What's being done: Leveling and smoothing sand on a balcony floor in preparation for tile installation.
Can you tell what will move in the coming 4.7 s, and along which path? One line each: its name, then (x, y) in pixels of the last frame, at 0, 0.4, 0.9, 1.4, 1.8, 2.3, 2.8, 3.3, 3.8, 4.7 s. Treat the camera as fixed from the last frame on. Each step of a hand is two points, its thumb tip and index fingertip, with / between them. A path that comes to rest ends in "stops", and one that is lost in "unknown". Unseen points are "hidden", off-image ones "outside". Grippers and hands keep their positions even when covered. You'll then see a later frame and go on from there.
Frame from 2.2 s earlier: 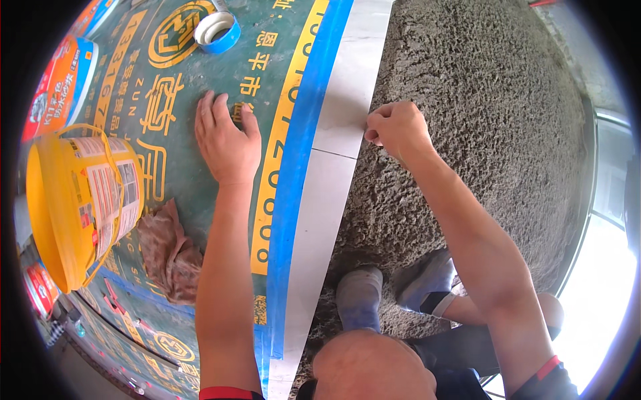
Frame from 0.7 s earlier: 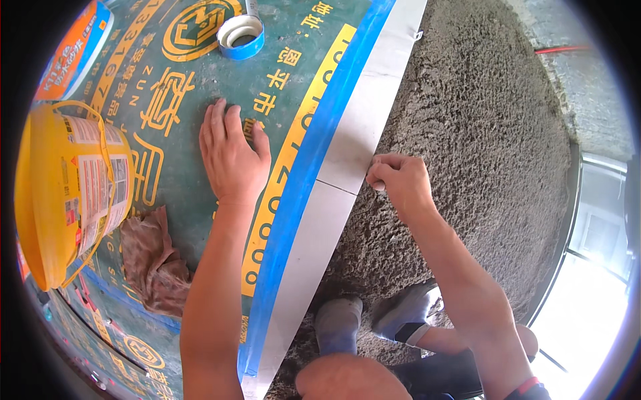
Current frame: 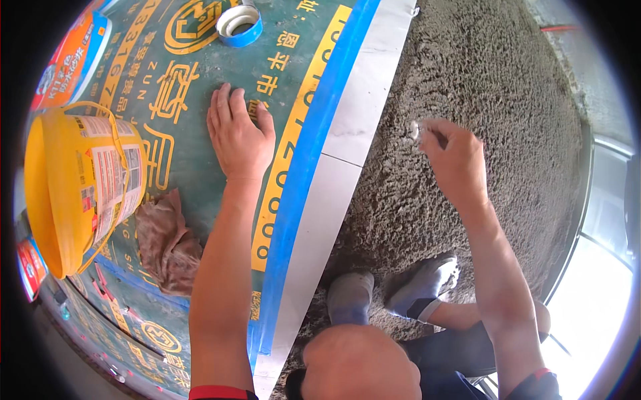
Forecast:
small white plastic tile spacer clips: (414, 131) (407, 200) (371, 259) (350, 267) (374, 230) (396, 199) hidden hidden hidden hidden
right hand: (428, 133)/(425, 126) (422, 204)/(417, 191) (385, 257)/(378, 248) (361, 267)/(354, 259) (378, 239)/(380, 223) (404, 207)/(401, 201) (318, 287)/(322, 286) (323, 290)/(321, 287) (323, 286)/(324, 277) (316, 280)/(316, 270)

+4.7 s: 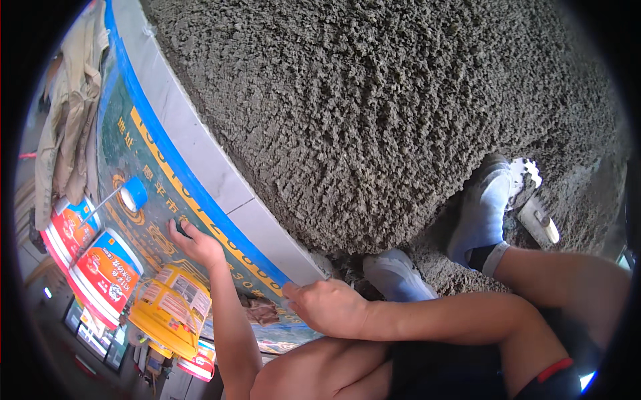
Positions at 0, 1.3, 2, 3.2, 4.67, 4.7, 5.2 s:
small white plastic tile spacer clips: hidden hidden (251, 148) hidden hidden hidden (275, 156)
right hand: (296, 306)/(298, 294) (288, 250)/(294, 245) (247, 142)/(259, 141) (247, 144)/(263, 150) (250, 144)/(259, 140) stops

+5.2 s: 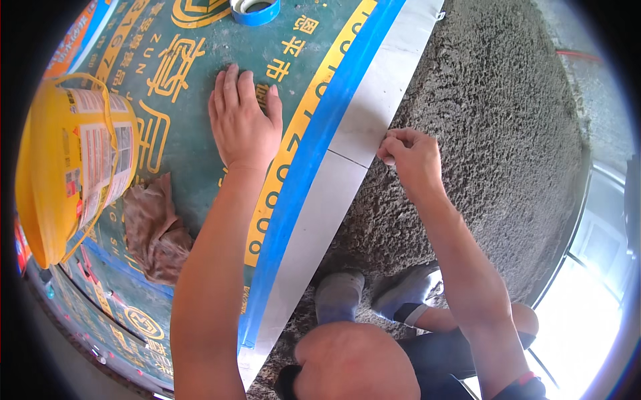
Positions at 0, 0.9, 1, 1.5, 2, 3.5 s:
small white plastic tile spacer clips: (389, 160) (386, 155) (386, 152) (384, 136) (385, 134) hidden
right hand: (392, 142)/(386, 142) (393, 137)/(382, 141) (392, 132)/(380, 136) (379, 148)/(383, 138) (404, 145)/(399, 138) (390, 137)/(382, 145)

